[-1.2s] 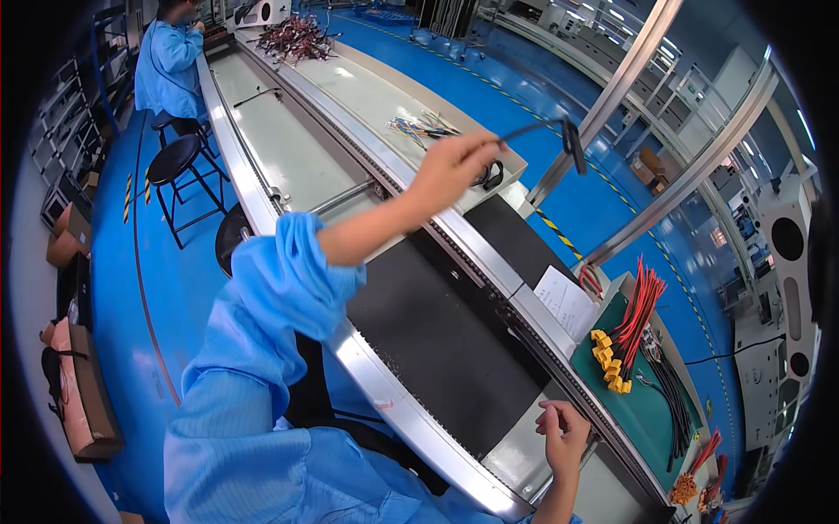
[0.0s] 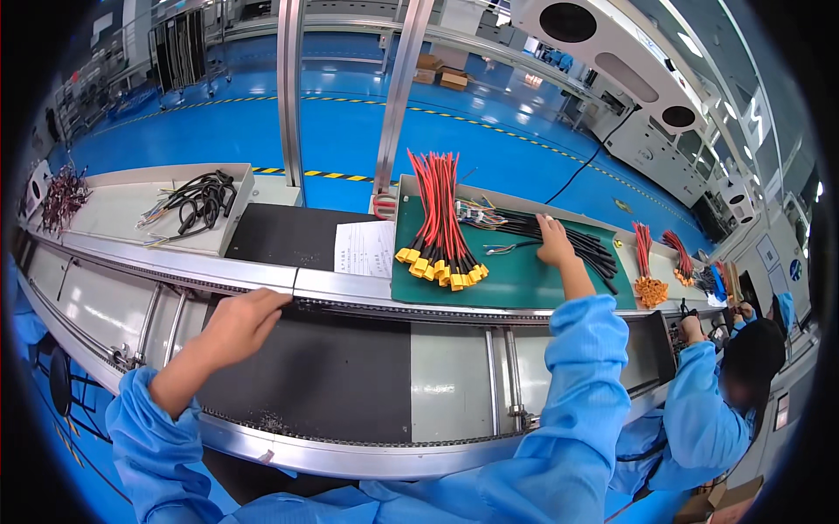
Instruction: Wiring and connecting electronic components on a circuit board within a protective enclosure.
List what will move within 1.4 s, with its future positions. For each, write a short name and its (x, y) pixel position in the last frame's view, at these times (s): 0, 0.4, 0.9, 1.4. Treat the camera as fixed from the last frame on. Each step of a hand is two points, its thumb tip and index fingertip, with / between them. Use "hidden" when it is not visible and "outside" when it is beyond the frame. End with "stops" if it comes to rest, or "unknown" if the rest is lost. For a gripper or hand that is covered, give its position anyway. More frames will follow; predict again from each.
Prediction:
black multi-wire cable: (535, 242) (537, 235) (535, 186) (400, 248)
left hand: (272, 314)/(285, 297) (294, 325)/(304, 311) (385, 358)/(399, 333) (330, 286)/(330, 301)
right hand: (541, 240)/(538, 212) (548, 231)/(548, 218) (539, 213)/(538, 216) (472, 307)/(468, 309)

